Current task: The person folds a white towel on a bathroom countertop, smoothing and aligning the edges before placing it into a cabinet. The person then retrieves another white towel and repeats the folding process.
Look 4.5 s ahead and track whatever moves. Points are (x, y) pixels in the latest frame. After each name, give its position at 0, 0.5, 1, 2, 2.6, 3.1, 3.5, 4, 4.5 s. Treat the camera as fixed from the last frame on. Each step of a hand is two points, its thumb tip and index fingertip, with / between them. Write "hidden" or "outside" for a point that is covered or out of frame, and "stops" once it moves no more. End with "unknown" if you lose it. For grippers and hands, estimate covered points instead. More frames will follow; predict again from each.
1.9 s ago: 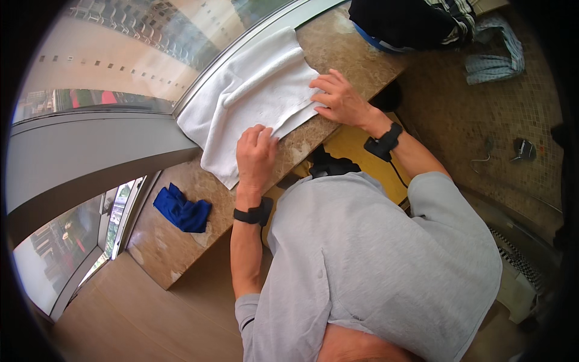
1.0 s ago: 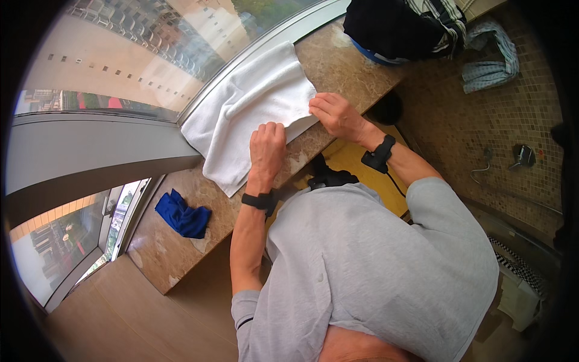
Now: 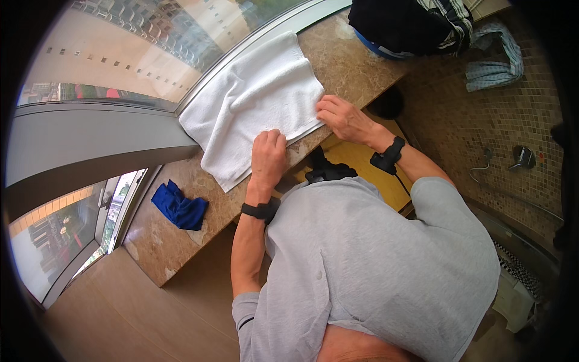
white towel: (253, 107) (253, 108) (254, 108) (260, 116) (264, 115) (263, 113) (262, 113) (264, 111) (268, 111)
left hand: (282, 147)/(283, 144) (257, 163)/(256, 155) (252, 174)/(252, 165) (245, 193)/(247, 188) (259, 148)/(243, 133) (274, 146)/(249, 119) (280, 160)/(248, 124) (276, 128)/(258, 103) (275, 112)/(266, 94)
right hand: (327, 121)/(320, 116) (318, 130)/(315, 122) (293, 142)/(290, 138) (306, 146)/(306, 145) (294, 118)/(291, 98) (288, 128)/(281, 101) (296, 132)/(289, 112) (295, 135)/(286, 118) (308, 146)/(301, 129)

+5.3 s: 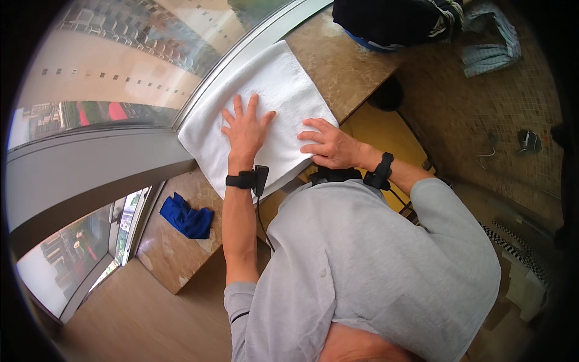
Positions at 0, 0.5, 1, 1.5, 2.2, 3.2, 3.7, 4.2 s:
white towel: (259, 118) (259, 127) (258, 128) (261, 129) (258, 123) (250, 111) stops
left hand: (272, 118)/(255, 99) (286, 179)/(274, 167) (276, 188)/(276, 184) (277, 193)/(278, 186) (268, 161)/(259, 153) (274, 144)/(270, 137) (267, 141)/(267, 138) (270, 146)/(268, 143)
right hand: (315, 157)/(306, 151) (314, 161)/(310, 158) (314, 163)/(310, 161) (311, 168)/(312, 164) (305, 123)/(302, 117) (314, 112)/(314, 110) (315, 110)/(317, 108) (318, 109)/(317, 108)

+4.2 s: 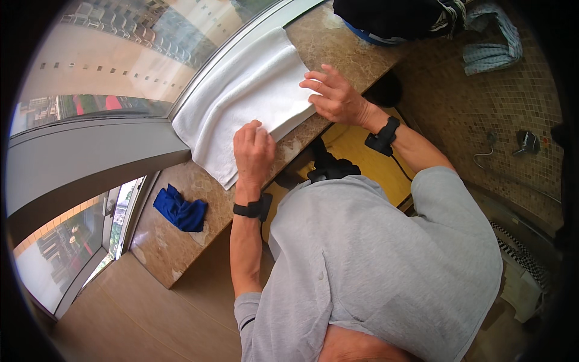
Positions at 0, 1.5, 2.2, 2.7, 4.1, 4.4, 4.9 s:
white towel: (244, 103) (247, 110) (246, 107) (255, 111) (260, 118) (262, 115) (257, 118)
left hand: (266, 136)/(265, 134) (234, 181)/(233, 177) (241, 177)/(240, 170) (244, 190)/(244, 185) (268, 94)/(259, 78) (274, 102)/(261, 80) (268, 121)/(245, 101)
right hand: (317, 100)/(316, 99) (282, 133)/(283, 131) (297, 131)/(291, 127) (305, 142)/(303, 142) (291, 146)/(298, 134) (295, 148)/(299, 136) (286, 107)/(277, 90)

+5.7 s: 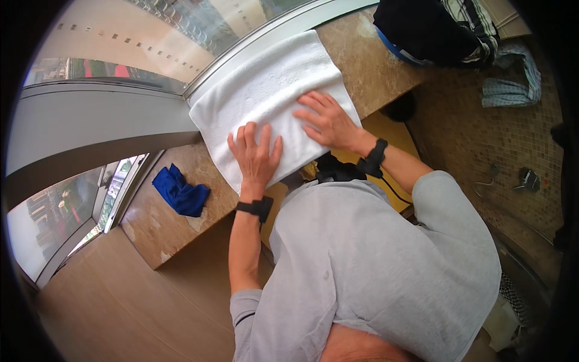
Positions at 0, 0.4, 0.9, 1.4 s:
left hand: (278, 140)/(267, 124) (285, 133)/(281, 126) (292, 92)/(290, 71) (307, 94)/(308, 68)
right hand: (306, 126)/(297, 112) (310, 143)/(309, 127) (306, 145)/(307, 118) (313, 146)/(317, 124)

